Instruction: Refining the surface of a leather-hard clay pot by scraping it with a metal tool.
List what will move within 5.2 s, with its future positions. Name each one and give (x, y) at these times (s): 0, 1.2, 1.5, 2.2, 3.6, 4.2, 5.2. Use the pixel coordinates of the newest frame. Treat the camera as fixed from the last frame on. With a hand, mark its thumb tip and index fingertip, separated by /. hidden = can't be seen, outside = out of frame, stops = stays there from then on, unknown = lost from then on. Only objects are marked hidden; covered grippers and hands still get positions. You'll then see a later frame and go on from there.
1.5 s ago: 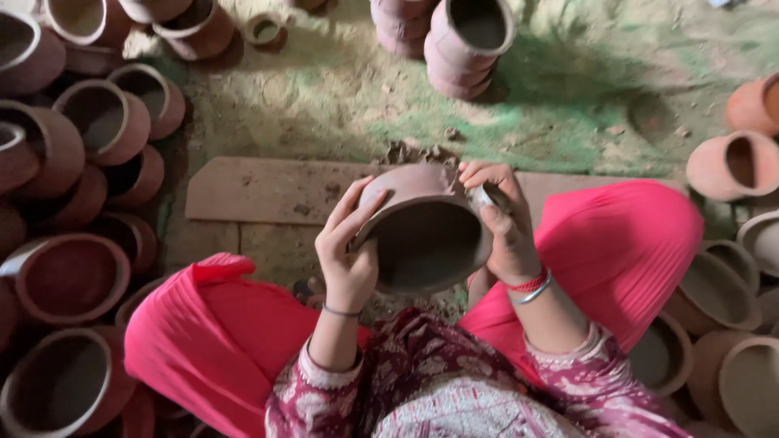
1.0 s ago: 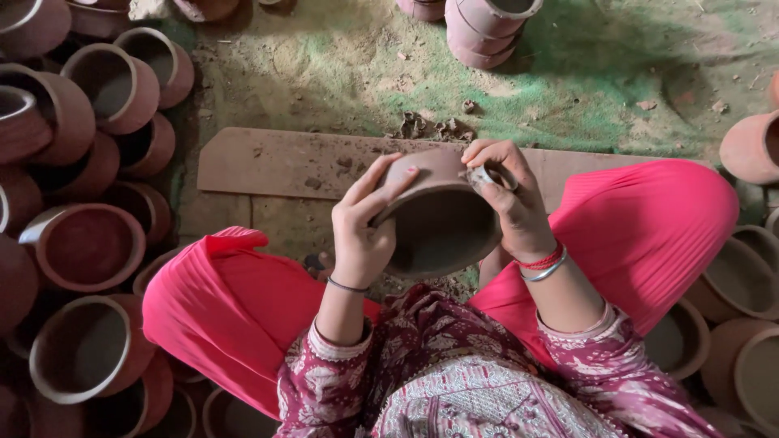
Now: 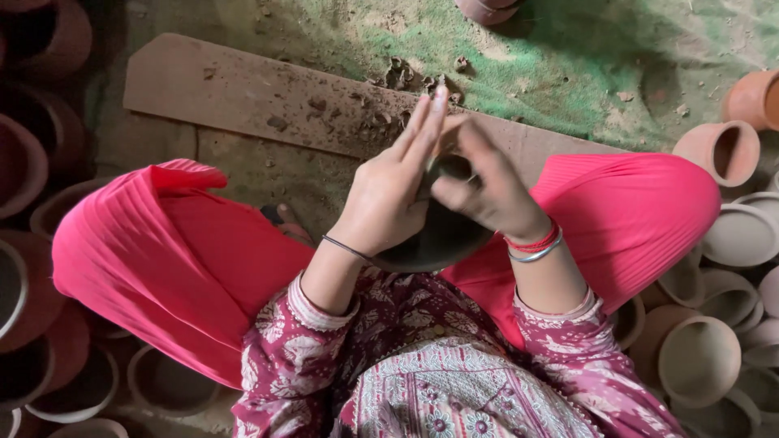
clay pot: (433, 213) (442, 168) (451, 186) (433, 142) (412, 137) (417, 101) (457, 142)
metal ring scraper: (453, 174) (579, 133) (545, 105) (486, 143) (507, 163) (415, 174) (515, 115)
left hand: (416, 197)/(445, 95) (361, 129)/(408, 116) (358, 139)/(413, 122) (341, 131)/(403, 104) (321, 124)/(366, 98) (323, 114)/(376, 84) (353, 161)/(419, 132)
right hand: (434, 185)/(432, 145) (577, 157)/(592, 93) (570, 122)/(540, 63) (469, 185)/(494, 102) (494, 187)/(515, 137) (396, 220)/(418, 137) (524, 113)/(526, 94)

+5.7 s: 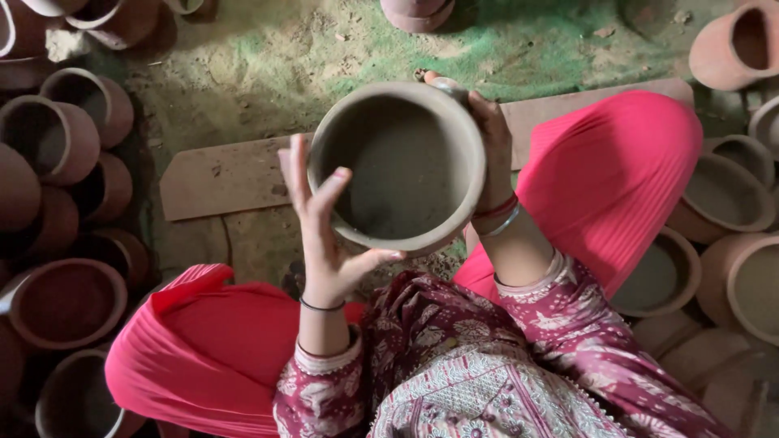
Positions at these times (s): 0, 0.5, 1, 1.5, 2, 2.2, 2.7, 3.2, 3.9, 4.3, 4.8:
clay pot: (397, 167) (378, 185) (365, 204) (369, 205) (401, 200) (394, 173) (376, 199) (356, 195) (351, 201) (363, 190) (382, 195)
metal ring scraper: (448, 89) (420, 115) (377, 196) (375, 209) (387, 208) (393, 207) (409, 206) (376, 226) (385, 236) (358, 263) (379, 265)
left hand: (405, 255)/(342, 175) (402, 219)/(394, 215) (352, 233)/(366, 194) (353, 238)/(367, 196) (382, 238)/(378, 198) (392, 220)/(384, 240) (334, 222)/(344, 246) (343, 225)/(343, 248) (278, 223)/(310, 256) (285, 215)/(320, 249) (322, 227)/(323, 257)
right hand: (478, 94)/(434, 78) (443, 109)/(412, 90) (377, 230)/(357, 165) (371, 233)/(356, 179) (404, 167)/(398, 135) (423, 151)/(388, 139) (387, 233)/(394, 157) (349, 256)/(362, 183) (365, 252)/(358, 215) (342, 275)/(322, 273) (432, 130)/(410, 115)

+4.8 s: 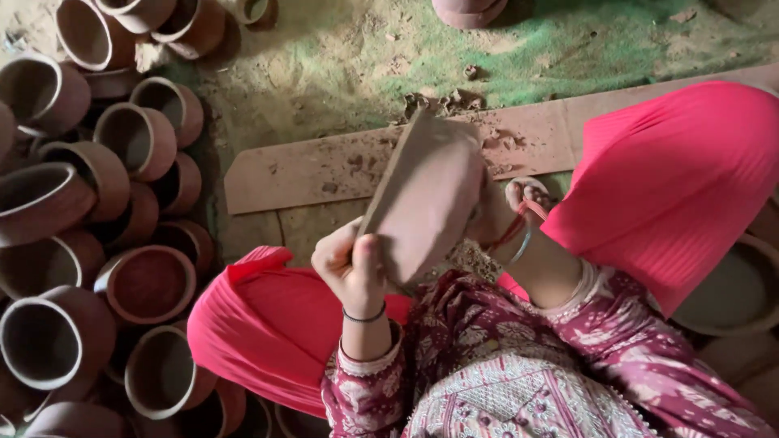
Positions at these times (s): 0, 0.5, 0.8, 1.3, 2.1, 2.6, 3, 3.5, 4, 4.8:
clay pot: (424, 197) (402, 185) (407, 199) (370, 182) (405, 165) (442, 132) (408, 152) (354, 173) (328, 178) (388, 194)
metal ring scraper: (415, 270) (434, 271) (414, 158) (436, 153) (479, 106) (498, 86) (482, 96) (529, 103) (437, 195) (398, 215)
left hand: (361, 232)/(364, 258) (349, 192)/(370, 191) (376, 214)/(396, 220) (321, 212)/(340, 213) unknown
right hand: (479, 127)/(456, 111) (411, 298)/(400, 299) (418, 171)/(390, 146) (439, 161)/(428, 127) (485, 130)/(467, 90) (497, 115)/(483, 68) (481, 122)/(468, 82) (527, 130)/(523, 72) (413, 223)/(433, 157) (380, 231)/(379, 183)

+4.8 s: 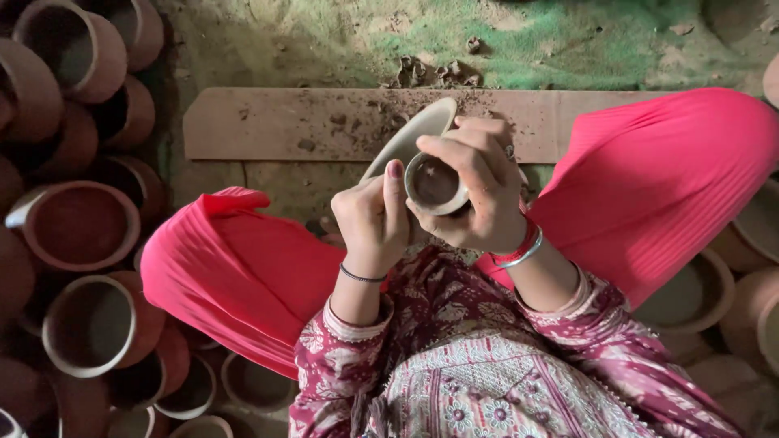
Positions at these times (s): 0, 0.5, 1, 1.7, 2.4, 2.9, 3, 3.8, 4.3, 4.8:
clay pot: (426, 158) (421, 160) (418, 155) (423, 154) (434, 157) (449, 152) (436, 155) (389, 144) (402, 143) (466, 141)
metal ring scraper: (437, 183) (446, 192) (442, 176) (423, 210) (512, 166) (521, 74) (487, 141) (432, 186) (440, 195) (436, 200)
left hand: (394, 165)/(398, 195) (397, 163)/(396, 201) (393, 160)/(401, 194) (369, 150)/(387, 173) (362, 152)/(365, 195) (400, 156)/(398, 188) (404, 156)/(407, 179) (364, 149)/(381, 184) (338, 138)/(366, 172) (381, 146)/(387, 175)
right hand: (410, 197)/(428, 142) (420, 205)/(440, 162) (413, 185)/(441, 133) (412, 232)/(405, 189) (487, 178)/(502, 128) (519, 96)/(526, 37) (479, 141)/(493, 79) (403, 219)/(432, 145) (407, 216)/(415, 178) (526, 114)/(527, 65)

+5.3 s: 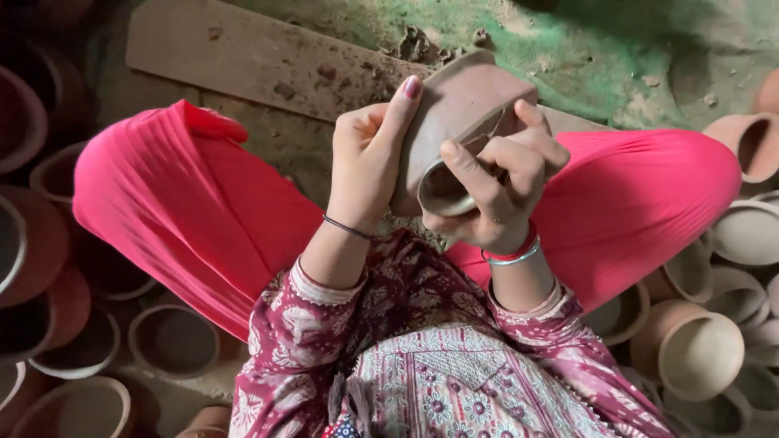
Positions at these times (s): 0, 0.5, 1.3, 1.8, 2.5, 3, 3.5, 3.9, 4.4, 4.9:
clay pot: (460, 128) (455, 124) (419, 98) (444, 116) (440, 105) (432, 104) (456, 107) (477, 139) (474, 120) (436, 122)
metal ring scraper: (452, 187) (490, 165) (449, 143) (505, 184) (485, 114) (458, 127) (562, 56) (564, 56) (484, 161) (500, 197)
left hand: (404, 92)/(424, 136) (413, 111)/(416, 151) (377, 111)/(385, 159) (359, 103)/(366, 157) (368, 93)/(388, 134) (354, 97)/(380, 130) (394, 95)/(395, 139) (430, 127)/(423, 144) (443, 133)/(450, 137) (364, 105)/(393, 113)
right hand: (418, 211)/(450, 149) (458, 186)/(501, 114) (408, 174)/(454, 96) (474, 205)/(514, 132) (448, 145)/(516, 77) (424, 141)/(476, 76) (551, 86)/(569, 20) (580, 72)/(566, 31) (454, 173)/(497, 110) (462, 216)/(503, 155)

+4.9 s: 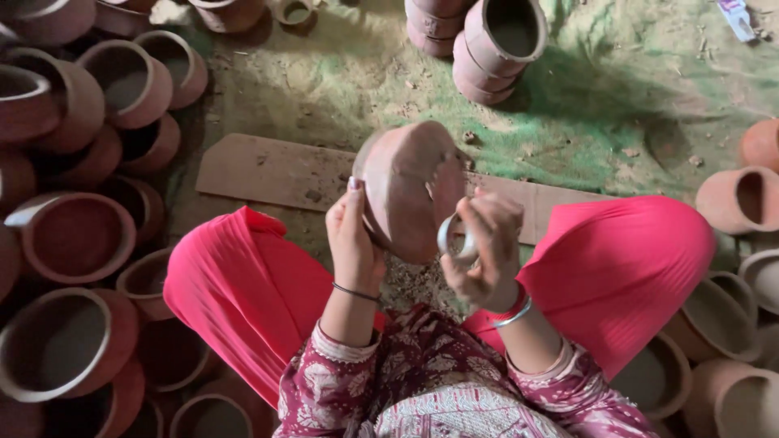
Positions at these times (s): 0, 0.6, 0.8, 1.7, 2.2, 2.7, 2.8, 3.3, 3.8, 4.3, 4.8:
clay pot: (409, 191) (431, 204) (427, 192) (405, 227) (414, 208) (406, 192) (417, 192) (412, 221) (393, 213) (423, 228) (412, 227)
metal ring scraper: (459, 238) (504, 164) (509, 159) (488, 193) (482, 193) (491, 194) (513, 189) (468, 205) (476, 195) (505, 227) (497, 225)
left hand: (353, 187)/(375, 189) (341, 187)/(380, 168) (349, 187)/(385, 167) (393, 217)/(407, 179) (416, 247)/(405, 184) (413, 254)/(404, 185) (407, 253)/(399, 185) (385, 255)/(392, 184) (447, 246)/(453, 224) (377, 276)/(377, 205) (365, 299)/(367, 226)
right hand: (434, 258)/(453, 207) (521, 170)/(502, 135) (520, 170)/(502, 131) (487, 214)/(472, 174) (482, 213)/(461, 174) (490, 200)/(479, 176) (516, 206)/(504, 170) (468, 226)/(450, 184) (472, 207)/(445, 175) (498, 251)/(491, 202) (488, 249)/(487, 202)

